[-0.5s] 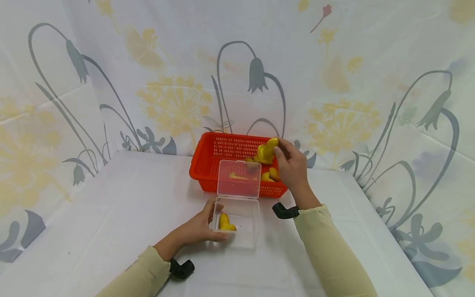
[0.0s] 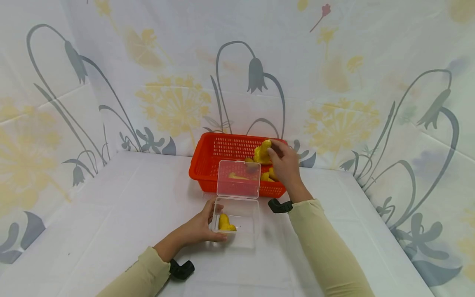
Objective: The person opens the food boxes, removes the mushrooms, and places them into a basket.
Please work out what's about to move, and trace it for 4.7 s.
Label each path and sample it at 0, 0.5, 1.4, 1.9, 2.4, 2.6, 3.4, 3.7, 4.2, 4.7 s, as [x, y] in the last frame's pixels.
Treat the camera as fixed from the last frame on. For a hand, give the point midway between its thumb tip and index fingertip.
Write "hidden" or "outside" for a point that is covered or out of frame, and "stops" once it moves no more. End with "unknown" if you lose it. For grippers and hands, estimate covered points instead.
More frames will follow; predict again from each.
yellow toy mushroom: [263, 153] [258, 160] [253, 166] [246, 169] stops
right hand: [270, 144] [264, 153] [260, 159] [262, 159] [264, 161] [263, 165] [243, 190] [236, 200] [227, 213] [224, 224]

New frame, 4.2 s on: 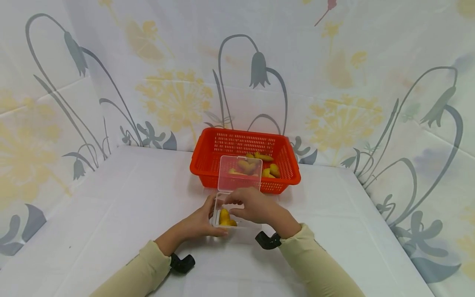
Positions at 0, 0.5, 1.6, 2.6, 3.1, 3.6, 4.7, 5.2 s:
yellow toy mushroom: [226, 219] [226, 219] [227, 220] [233, 211] [236, 201] [238, 182] [256, 143] [263, 139]
right hand: [228, 209] [225, 220] [225, 226] [235, 216] [239, 206] [243, 192] [260, 152] [265, 144]

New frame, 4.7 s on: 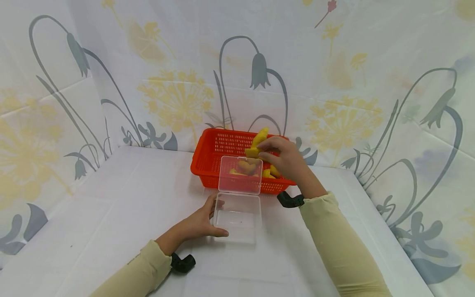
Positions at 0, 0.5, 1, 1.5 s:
yellow toy mushroom: [257, 144] [263, 140] [264, 147] [263, 158]

